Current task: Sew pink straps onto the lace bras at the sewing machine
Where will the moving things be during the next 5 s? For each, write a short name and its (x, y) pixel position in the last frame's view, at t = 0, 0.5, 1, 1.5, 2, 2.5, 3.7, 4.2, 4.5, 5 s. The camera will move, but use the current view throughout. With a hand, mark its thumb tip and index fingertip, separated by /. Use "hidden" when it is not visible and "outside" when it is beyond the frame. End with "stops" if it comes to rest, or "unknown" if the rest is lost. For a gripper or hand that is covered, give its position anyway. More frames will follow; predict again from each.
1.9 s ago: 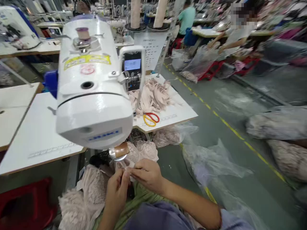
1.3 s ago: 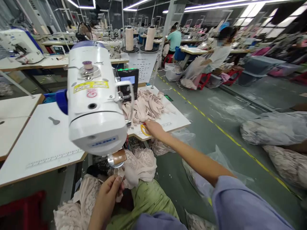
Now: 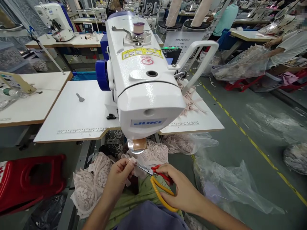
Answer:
red and yellow scissors: (156, 177) (154, 175) (167, 129) (175, 115) stops
pink lace bra: (151, 157) (149, 157) (150, 157) (148, 160) (150, 164) (136, 159) (150, 157) (160, 155) (162, 154) (149, 150)
left hand: (134, 160)/(133, 170) (134, 161)/(133, 172) (132, 158)/(136, 167) (135, 171)/(133, 166) unknown
right hand: (164, 191)/(156, 174) (156, 180)/(151, 171) (170, 139)/(169, 132) (159, 149)/(160, 153) (165, 155)/(157, 161) (145, 144)/(143, 149) unknown

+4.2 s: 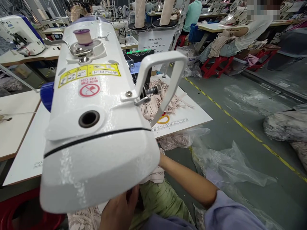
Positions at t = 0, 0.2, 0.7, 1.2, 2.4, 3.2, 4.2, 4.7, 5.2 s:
pink lace bra: (154, 174) (157, 172) (141, 170) (142, 168) (163, 181) (155, 180) (150, 185) (150, 189) (155, 189)
left hand: (131, 184)/(128, 163) (131, 183)/(128, 162) (129, 186)/(125, 166) (135, 186)/(131, 163) outside/(160, 198) (151, 216)/(159, 222) (99, 194)/(98, 190) (115, 187)/(111, 185) (115, 185)/(111, 184)

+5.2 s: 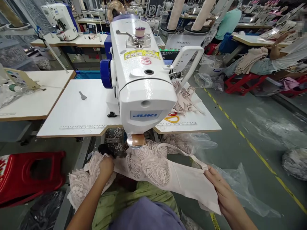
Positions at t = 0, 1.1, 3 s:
pink lace bra: (153, 166) (149, 156) (159, 155)
bundle of pink lace bras: (90, 179) (95, 180) (102, 159)
left hand: (117, 161)/(114, 160) (83, 193)/(79, 203) (149, 155)/(151, 162)
right hand: (202, 169)/(197, 163) (133, 167)/(132, 163) (165, 113)/(164, 116)

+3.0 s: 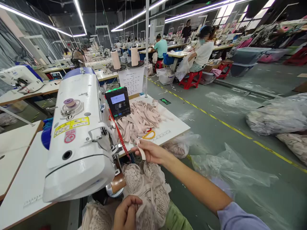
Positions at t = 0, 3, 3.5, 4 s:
pink lace bra: (146, 192) (134, 207) (136, 206) (135, 197)
left hand: (135, 200)/(141, 206) (117, 190)/(121, 184) (117, 190)/(121, 183) (116, 196)/(119, 189)

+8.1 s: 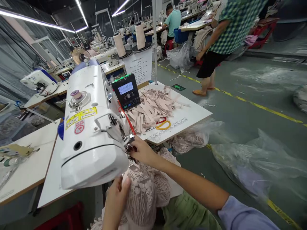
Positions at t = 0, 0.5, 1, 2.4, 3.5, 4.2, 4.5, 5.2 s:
pink lace bra: (148, 188) (170, 188) (159, 186) (157, 186) (158, 183) (157, 179) (156, 180) (154, 179)
pink strap: (134, 164) (160, 158) (190, 158) (146, 210) (146, 212) (143, 209) (144, 199) (153, 194)
left hand: (129, 178)/(131, 175) (161, 207)/(163, 211) (126, 193)/(123, 191) (143, 218)/(146, 220) (138, 218)/(142, 226) (140, 204)/(144, 204) (139, 201)/(143, 199) (144, 207)/(148, 206)
right hand: (131, 152)/(130, 152) (159, 152)/(162, 153) (200, 132)/(204, 136) outside outside (144, 212)/(145, 218) (145, 198)/(144, 202) (151, 199)/(147, 201)

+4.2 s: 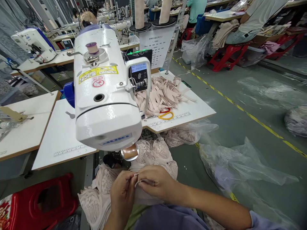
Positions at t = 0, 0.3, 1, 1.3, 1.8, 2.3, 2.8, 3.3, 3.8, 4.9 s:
pink lace bra: (153, 158) (153, 159) (151, 158) (150, 156) (149, 155) (150, 169) (142, 166) (148, 163) (158, 161) (157, 160)
pink strap: (137, 181) (139, 173) (149, 170) (149, 171) (142, 173) (133, 150) (134, 155) hidden hidden hidden
left hand: (134, 177)/(138, 177) (134, 174)/(137, 173) (139, 179)/(143, 178) (139, 178)/(143, 178) (138, 174)/(138, 180) (122, 164)/(129, 155) (118, 162)/(128, 153) (124, 162)/(130, 151) (128, 161)/(129, 151) (128, 161)/(132, 157)
right hand: (139, 183)/(138, 188) (141, 172)/(139, 175) (146, 173)/(142, 175) (146, 176)/(141, 176) (143, 176)/(141, 176) (135, 149)/(141, 152) (137, 152)/(131, 150) (141, 150)/(132, 142) (135, 142)/(128, 138) (139, 143)/(130, 135)

